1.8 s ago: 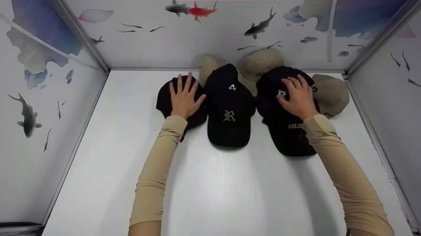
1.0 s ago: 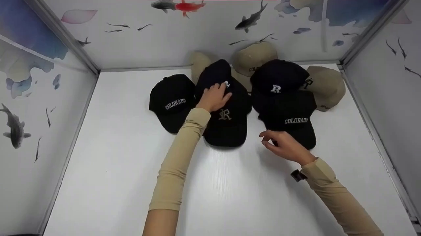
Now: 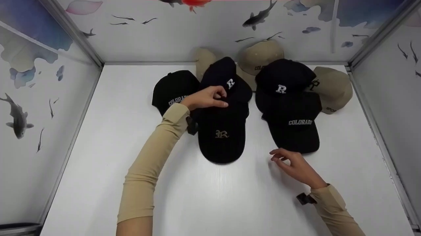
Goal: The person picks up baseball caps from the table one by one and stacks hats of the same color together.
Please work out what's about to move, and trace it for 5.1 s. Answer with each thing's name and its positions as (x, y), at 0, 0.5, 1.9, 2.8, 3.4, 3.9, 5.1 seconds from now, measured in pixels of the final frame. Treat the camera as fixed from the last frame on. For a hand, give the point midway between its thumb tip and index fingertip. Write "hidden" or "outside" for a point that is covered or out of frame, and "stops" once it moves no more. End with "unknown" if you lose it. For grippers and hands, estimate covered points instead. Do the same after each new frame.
black cap with gold R: (222, 130) (205, 139) (194, 136) stops
black COLORADO cap: (295, 121) (295, 121) (295, 121) (295, 121) (295, 121) (292, 123) (285, 126)
left hand: (229, 103) (210, 114) (180, 135) (187, 151) stops
right hand: (274, 158) (273, 160) (273, 161) (282, 154) (316, 111) (316, 98) (301, 107)

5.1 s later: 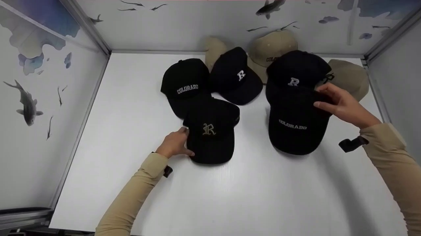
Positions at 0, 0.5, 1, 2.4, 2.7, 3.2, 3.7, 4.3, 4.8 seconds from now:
black COLORADO cap: (299, 121) (271, 128) (235, 142) (209, 138) stops
left hand: (195, 143) (191, 140) (176, 127) (191, 154) (194, 156) (197, 158) (199, 153) (200, 154) (192, 142)
right hand: (316, 102) (293, 112) (256, 124) (226, 114) (226, 109) (227, 111) (233, 111) (260, 119) (237, 148)

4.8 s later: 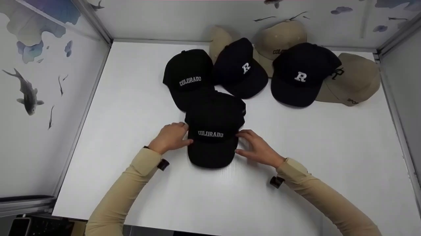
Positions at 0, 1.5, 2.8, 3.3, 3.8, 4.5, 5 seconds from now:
black COLORADO cap: (189, 79) (192, 78) (179, 82) (168, 77) (163, 73) (152, 76) (160, 107)
left hand: (194, 136) (176, 65) (177, 61) (167, 58) (162, 53) (150, 53) (162, 85)
right hand: (239, 143) (229, 148) (230, 147) (231, 147) (233, 149) (243, 145) (269, 144)

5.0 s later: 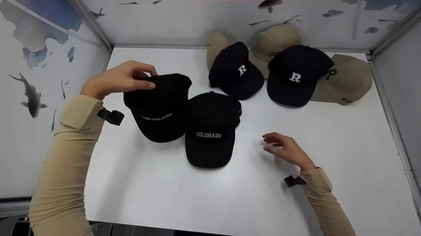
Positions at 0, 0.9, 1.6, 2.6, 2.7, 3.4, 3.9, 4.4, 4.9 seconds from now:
black COLORADO cap: (159, 107) (207, 143) (210, 143) (210, 141) (209, 140) (205, 137) (205, 136) (204, 136) (198, 127)
left hand: (161, 86) (208, 127) (219, 117) (223, 128) (222, 127) (218, 124) (222, 143) (221, 168) (215, 157)
right hand: (265, 143) (276, 143) stops

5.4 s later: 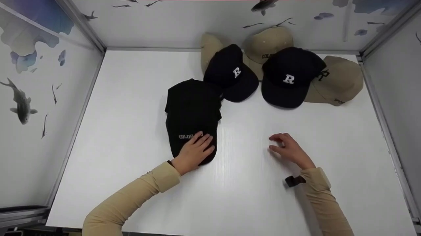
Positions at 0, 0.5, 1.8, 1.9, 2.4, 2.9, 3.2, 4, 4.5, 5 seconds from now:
navy cap with white R: (291, 77) (291, 77) (285, 85) (285, 85) (283, 91) (285, 100) (276, 113) (254, 116) stops
left hand: (210, 156) (210, 155) (211, 151) (210, 151) (211, 150) (210, 151) (211, 151) (210, 151) (211, 151) (225, 132)
right hand: (272, 143) (296, 109) (307, 73) (309, 71) (301, 74) (293, 79) (283, 92) (269, 88) (275, 106) (274, 134)

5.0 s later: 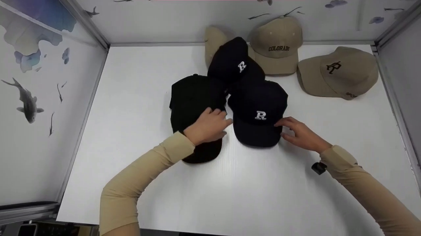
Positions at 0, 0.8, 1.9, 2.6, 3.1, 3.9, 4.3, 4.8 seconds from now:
navy cap with white R: (235, 64) (238, 65) (238, 64) (229, 61) (238, 53) (261, 67) (267, 100) (261, 121)
left hand: (230, 129) (222, 65) (232, 55) (234, 49) (243, 37) (272, 47) (283, 83) (269, 102)
right hand: (281, 131) (278, 136) (278, 136) (277, 137) (277, 136) (290, 133) (300, 135) (300, 134)

